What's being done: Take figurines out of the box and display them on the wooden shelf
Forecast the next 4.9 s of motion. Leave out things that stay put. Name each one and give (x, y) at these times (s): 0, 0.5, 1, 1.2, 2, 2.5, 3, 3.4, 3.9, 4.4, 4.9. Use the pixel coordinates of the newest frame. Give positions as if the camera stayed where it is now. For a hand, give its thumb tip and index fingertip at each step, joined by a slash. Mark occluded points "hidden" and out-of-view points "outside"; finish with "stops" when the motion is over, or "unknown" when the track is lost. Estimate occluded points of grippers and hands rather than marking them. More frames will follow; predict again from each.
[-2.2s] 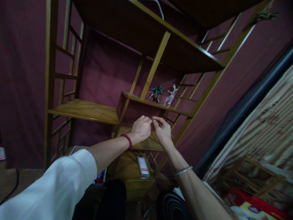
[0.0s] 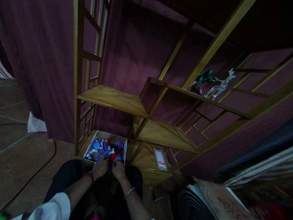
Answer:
small dark figurine with red base: (111, 164) (111, 164) (113, 162) (113, 161) (113, 157) (110, 156) (108, 158) stops
left hand: (107, 162)/(109, 162) (107, 164)/(112, 163) (108, 162)/(113, 161) (108, 162)/(113, 162) (109, 157)/(113, 155) (104, 159)/(108, 153) (104, 160)/(109, 157) (104, 160)/(108, 156) (101, 160)/(102, 154) (102, 160)/(103, 153) (102, 160)/(104, 156)
right hand: (114, 164)/(111, 162) (114, 164)/(111, 161) (115, 163)/(111, 157) (115, 163)/(110, 159) (115, 159)/(112, 153) (113, 158)/(111, 153) (109, 160)/(108, 156) (111, 160)/(109, 156) stops

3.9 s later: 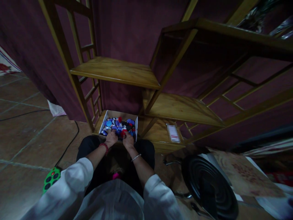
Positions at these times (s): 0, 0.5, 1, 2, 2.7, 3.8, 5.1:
left hand: (115, 136)/(116, 131) (116, 136)/(116, 130) (116, 136)/(118, 132) (116, 137)/(119, 132) (119, 138)/(122, 132) (119, 131)/(120, 130) (117, 130)/(118, 127)
right hand: (125, 136)/(123, 131) (125, 136)/(124, 132) (125, 136)/(124, 132) (124, 136)/(125, 132) (124, 136)/(124, 132) (123, 130)/(122, 126) (124, 129)/(121, 126)

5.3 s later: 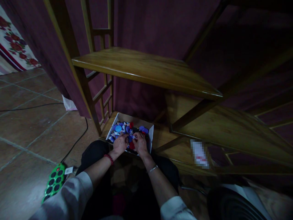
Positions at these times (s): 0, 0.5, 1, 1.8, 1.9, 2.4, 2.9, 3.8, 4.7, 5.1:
left hand: (126, 139)/(129, 135) (127, 138)/(129, 135) (127, 138)/(130, 136) (127, 137)/(130, 133) (127, 138)/(130, 134) (129, 138)/(130, 134) (128, 138)/(131, 133) (128, 136)/(132, 133) (122, 136)/(126, 134) (118, 136)/(121, 134)
right hand: (135, 139)/(133, 136) (134, 140)/(132, 138) (135, 138)/(132, 138) (141, 136)/(138, 133) (141, 136)/(139, 132) (139, 137)/(136, 134) (139, 137)/(136, 133) (141, 139)/(139, 137) (139, 138)/(138, 137) (138, 136)/(136, 134)

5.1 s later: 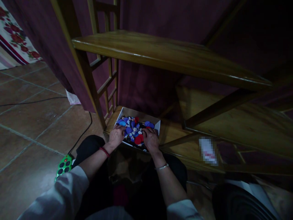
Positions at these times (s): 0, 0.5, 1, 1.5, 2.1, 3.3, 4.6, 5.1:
left hand: (123, 131)/(127, 129) (126, 135)/(130, 133) (128, 138)/(130, 135) (131, 141)/(128, 135) (131, 140)/(129, 136) (129, 140)/(134, 133) (131, 136)/(133, 133) (130, 136)/(135, 134)
right hand: (145, 132)/(142, 130) (142, 134)/(141, 130) (136, 138)/(137, 135) (136, 138)/(138, 137) (136, 139)/(137, 136) (135, 139)/(137, 135) (136, 138)/(137, 135) (140, 135)/(138, 134)

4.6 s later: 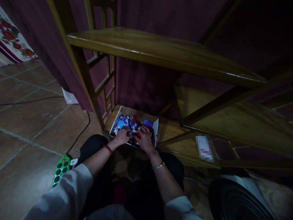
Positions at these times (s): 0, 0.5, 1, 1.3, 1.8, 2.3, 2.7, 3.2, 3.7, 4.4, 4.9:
small black figurine: hidden hidden (140, 127) (139, 126) (138, 126) (136, 129) (136, 127) (138, 126) (140, 125) (134, 132) hidden
left hand: (129, 135)/(132, 132) (129, 135)/(133, 133) (129, 135)/(133, 132) (131, 134)/(135, 132) (134, 131)/(137, 128) (136, 131)/(138, 125) (135, 129)/(137, 124) (135, 127)/(138, 123) (137, 130)/(140, 123) (130, 129)/(135, 127) (124, 129)/(129, 127)
right hand: (135, 136)/(135, 133) (139, 133)/(137, 133) (142, 127)/(141, 122) (141, 126)/(140, 122) (141, 125)/(141, 122) (139, 127)/(138, 126) (139, 128)/(138, 125) (140, 129)/(139, 124) (141, 129)/(141, 122) (134, 133)/(133, 128) (134, 133)/(133, 126)

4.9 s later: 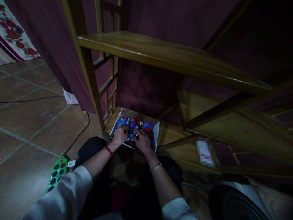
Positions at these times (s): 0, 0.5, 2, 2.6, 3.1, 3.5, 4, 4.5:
left hand: (125, 131)/(130, 129) (130, 135)/(134, 132) (131, 134)/(135, 129) (132, 132)/(135, 129) (131, 133)/(137, 132) (130, 137)/(135, 136) stops
right hand: (134, 136)/(133, 129) (136, 137)/(135, 126) (146, 134)/(143, 130) (149, 139)/(146, 136) (145, 146)/(144, 136) (143, 143)/(143, 135) (144, 140)/(143, 139) (141, 149)/(141, 147)

